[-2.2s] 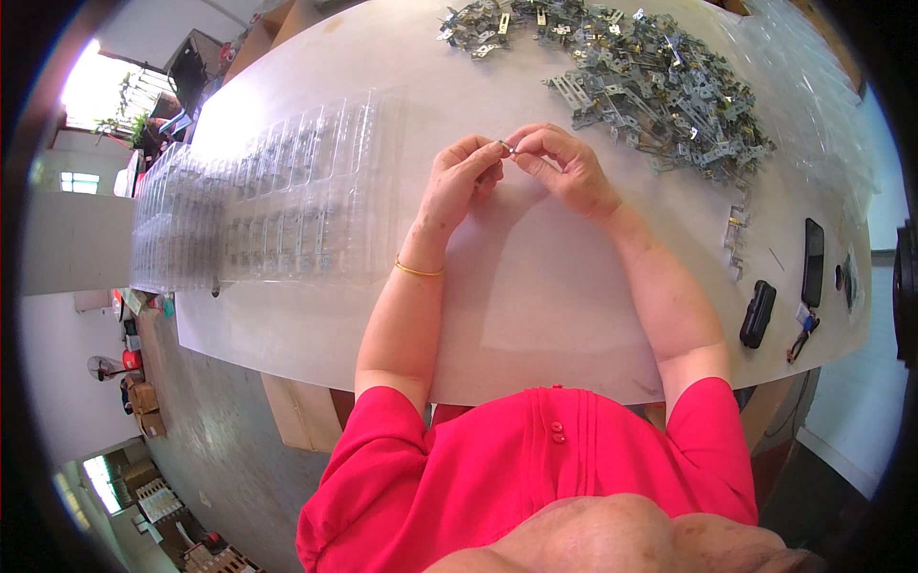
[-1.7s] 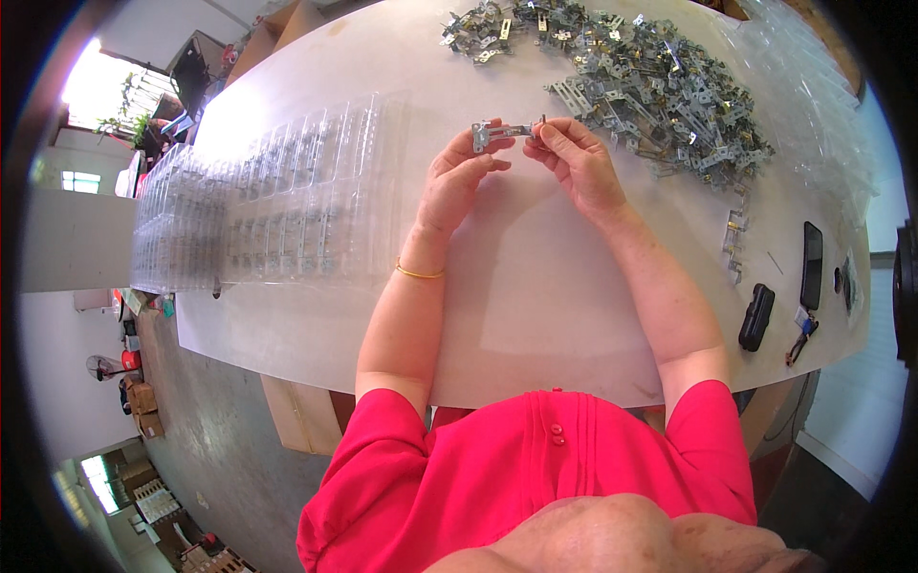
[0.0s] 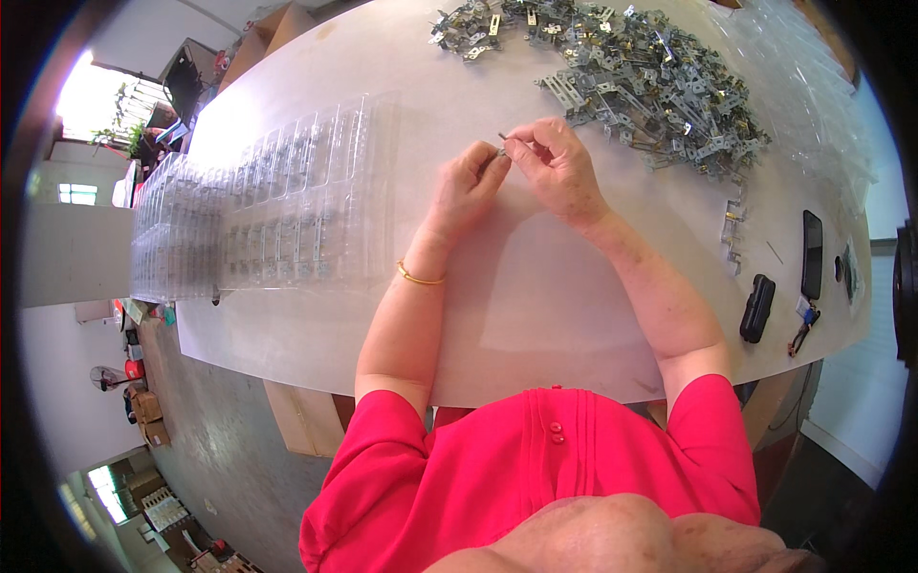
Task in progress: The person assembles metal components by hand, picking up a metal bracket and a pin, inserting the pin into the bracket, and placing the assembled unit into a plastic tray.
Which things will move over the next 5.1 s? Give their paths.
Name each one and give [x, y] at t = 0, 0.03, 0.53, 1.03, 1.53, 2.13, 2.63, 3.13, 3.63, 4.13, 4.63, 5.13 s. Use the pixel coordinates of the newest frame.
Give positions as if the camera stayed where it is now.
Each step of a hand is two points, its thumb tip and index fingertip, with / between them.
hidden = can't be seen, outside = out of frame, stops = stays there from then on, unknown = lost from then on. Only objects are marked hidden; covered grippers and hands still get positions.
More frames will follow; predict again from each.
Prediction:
thin metal pin: [505, 138] [505, 135] [503, 127] [502, 131] [505, 135] [516, 121] [521, 112] [505, 141] [505, 141] [512, 132] [516, 128] [521, 125]
slotted metal bracket: [502, 152] [504, 152] [483, 130] [489, 140] [509, 151] [509, 141] [500, 125] [502, 124] [506, 126] [492, 125] [487, 128] [482, 123]
left hand: [500, 155]/[498, 165] [502, 158]/[499, 167] [469, 131]/[484, 146] [485, 140]/[492, 155] [508, 156]/[507, 166] [505, 151]/[507, 146] [495, 145]/[500, 138] [502, 148]/[495, 131] [503, 150]/[496, 133] [483, 141]/[480, 135] [482, 141]/[479, 138] [475, 138]/[469, 134]
right hand: [511, 142]/[511, 137] [511, 141]/[512, 136] [510, 138]/[511, 137] [514, 136]/[515, 136] [519, 139]/[510, 142] [519, 130]/[515, 131] [529, 121]/[526, 122] [516, 143]/[517, 137] [521, 140]/[524, 138] [521, 143]/[523, 139] [526, 138]/[525, 138] [528, 136]/[526, 138]

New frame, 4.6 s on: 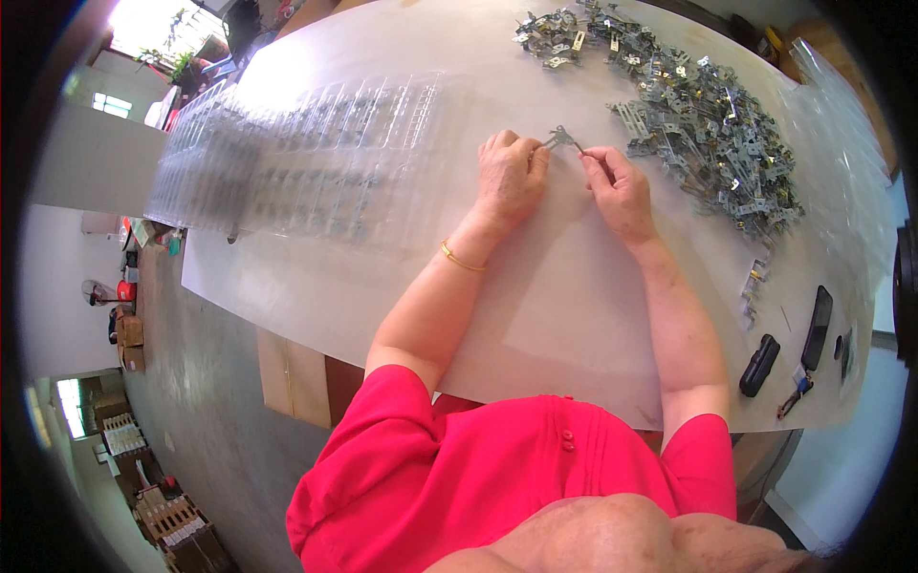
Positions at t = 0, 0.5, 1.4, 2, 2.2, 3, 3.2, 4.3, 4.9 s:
thin metal pin: [579, 148] [584, 146] [580, 146] [578, 147] [579, 145] [640, 133] [641, 131] [601, 135] [598, 134]
slotted metal bracket: [551, 140] [547, 134] [375, 106] [384, 104] hidden hidden hidden hidden hidden
slotted metal bracket: hidden hidden hidden hidden hidden [623, 118] [623, 120] [582, 164] [563, 148]
left hand: [544, 151]/[540, 147] [538, 147]/[532, 141] [377, 111]/[373, 115] [386, 108]/[380, 113] [394, 100]/[388, 104] [617, 117]/[602, 132] [625, 118]/[614, 135] [575, 191]/[565, 188] [560, 158]/[560, 151]
right hand: [586, 160]/[585, 159] [588, 158]/[586, 159] [585, 159]/[584, 161] [584, 160]/[583, 162] [587, 157]/[586, 159] [637, 139]/[630, 142] [634, 138]/[627, 143] [602, 145]/[599, 146] [601, 146]/[600, 148]

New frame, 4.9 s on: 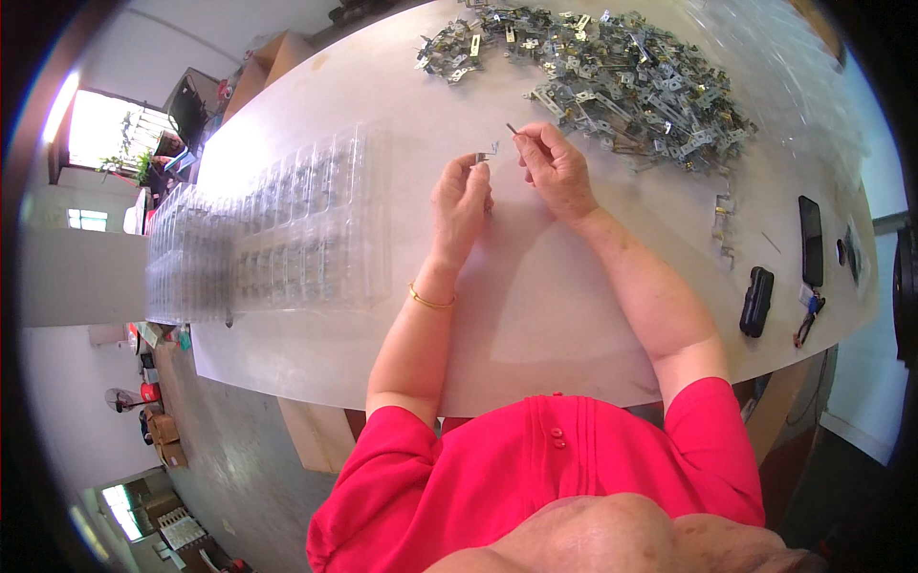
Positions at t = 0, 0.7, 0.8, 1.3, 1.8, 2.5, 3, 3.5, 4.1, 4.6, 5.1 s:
thin metal pin: [512, 130] [493, 151] stops
slotted metal bracket: [485, 156] [476, 157] [478, 156] [478, 157] hidden hidden [483, 161] [491, 165] [469, 156] [482, 161] [501, 168]
left hand: [484, 166]/[484, 160] [469, 159]/[480, 163] stops
right hand: [519, 141]/[519, 143] [504, 161]/[508, 156] stops

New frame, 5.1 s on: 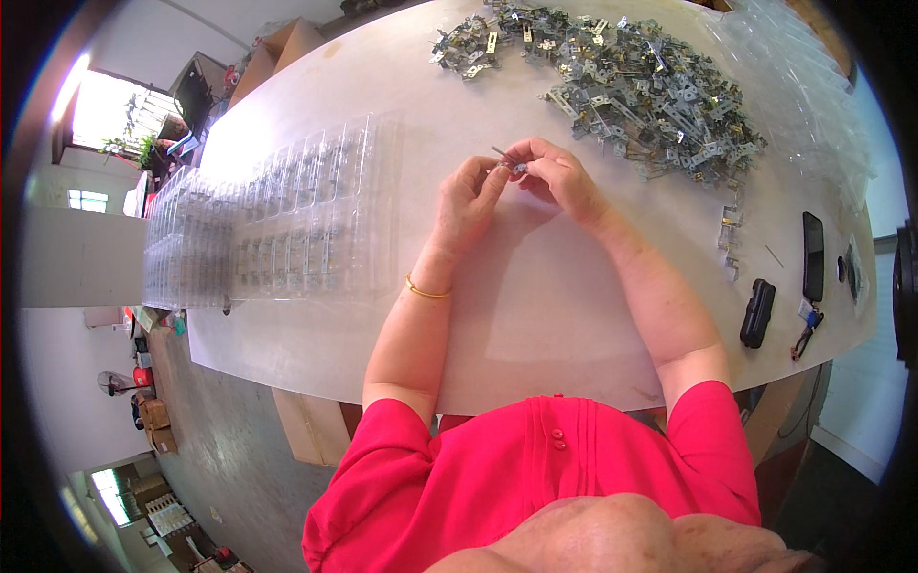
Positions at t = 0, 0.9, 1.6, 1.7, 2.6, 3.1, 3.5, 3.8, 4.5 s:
thin metal pin: [499, 152] [506, 149] [538, 119] [542, 117] [496, 153] [500, 155] [498, 158] [497, 161] [499, 153]
slotted metal bracket: [514, 168] [501, 169] [507, 146] [510, 143] [483, 154] [489, 157] [493, 164] [493, 167] [482, 159]
left hand: [505, 169]/[504, 170] [508, 172]/[495, 160] [462, 153]/[462, 152] [468, 154]/[475, 161] [470, 155]/[481, 152] [477, 159]/[487, 156] [484, 163]/[489, 158] [497, 171]/[496, 158] [470, 157]/[476, 153]
right hand: [532, 163]/[507, 159] [514, 158]/[509, 158] [542, 131]/[535, 126] [544, 129]/[539, 124] [510, 166]/[511, 161] stops

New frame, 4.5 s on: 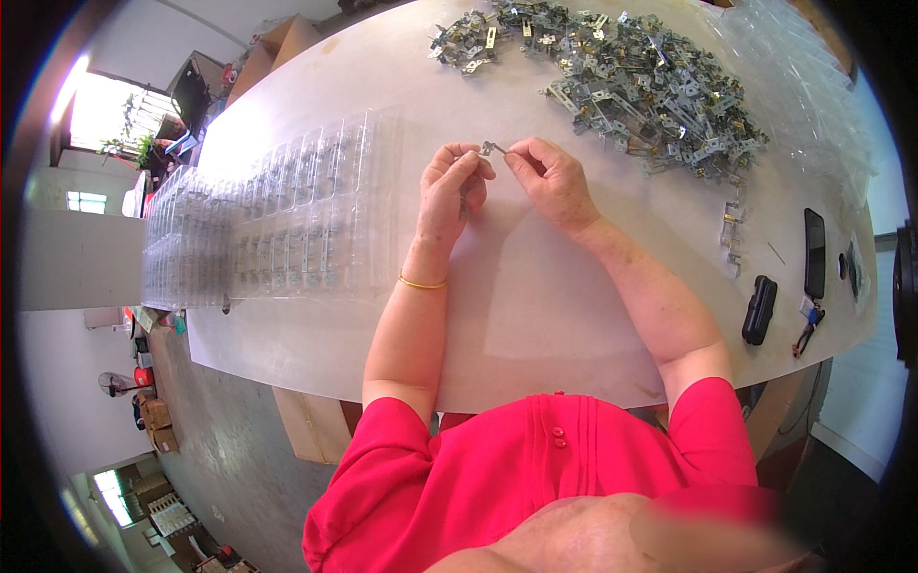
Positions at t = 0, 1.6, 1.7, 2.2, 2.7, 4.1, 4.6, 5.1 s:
thin metal pin: [499, 149] [512, 141] [511, 142] [514, 135] [524, 126] [501, 155] [515, 134] [520, 128]
slotted metal bracket: [482, 155] [507, 167] [504, 165] [509, 162] [515, 159] [500, 137] [497, 140] [513, 154]
left hand: [469, 153]/[476, 149] [506, 176]/[489, 167] [503, 173]/[485, 165] [494, 160]/[498, 158] [510, 175]/[517, 156] [502, 172]/[499, 137] [488, 163]/[494, 140] [501, 170]/[508, 150]
right hand: [510, 159]/[513, 158] [515, 150]/[512, 149] [516, 149]/[513, 149] [520, 140]/[518, 145] [530, 132]/[527, 134] [515, 161]/[517, 159] [525, 142]/[524, 139] [529, 135]/[522, 135]

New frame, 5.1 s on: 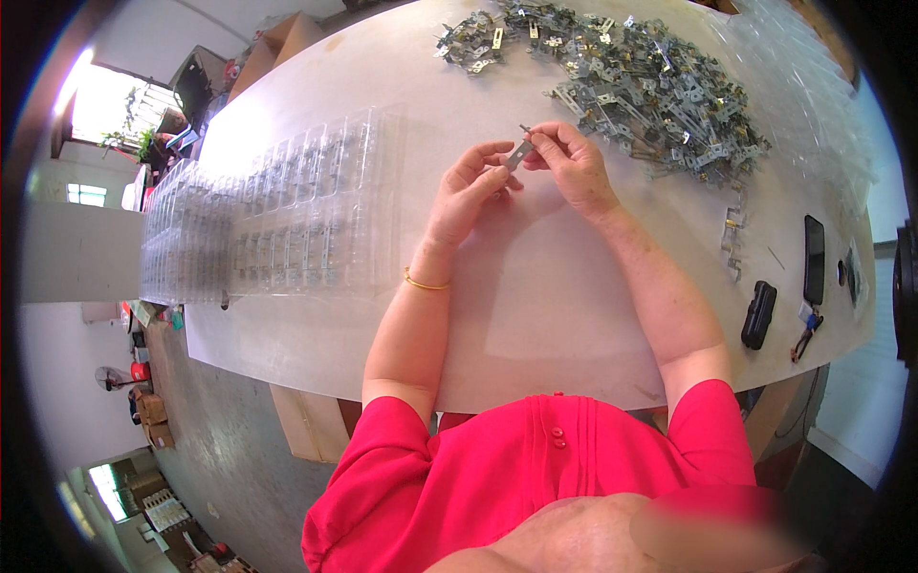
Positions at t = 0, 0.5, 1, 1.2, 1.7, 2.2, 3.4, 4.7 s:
slotted metal bracket: [518, 155] [518, 157] [491, 127] [454, 124] [337, 221] [338, 239] [343, 231] hidden
left hand: [505, 171]/[512, 151] [514, 169]/[508, 158] [486, 148]/[478, 142] [451, 150]/[445, 143] [337, 241]/[331, 237] [344, 245]/[336, 243] [350, 240]/[346, 243] [554, 106]/[547, 114]
right hand: [534, 136]/[527, 136] [541, 136]/[533, 135] [538, 137]/[533, 137] [537, 138]/[531, 139] [533, 140]/[528, 140] [532, 142]/[528, 142] [530, 142]/[525, 144] [498, 201]/[494, 197]

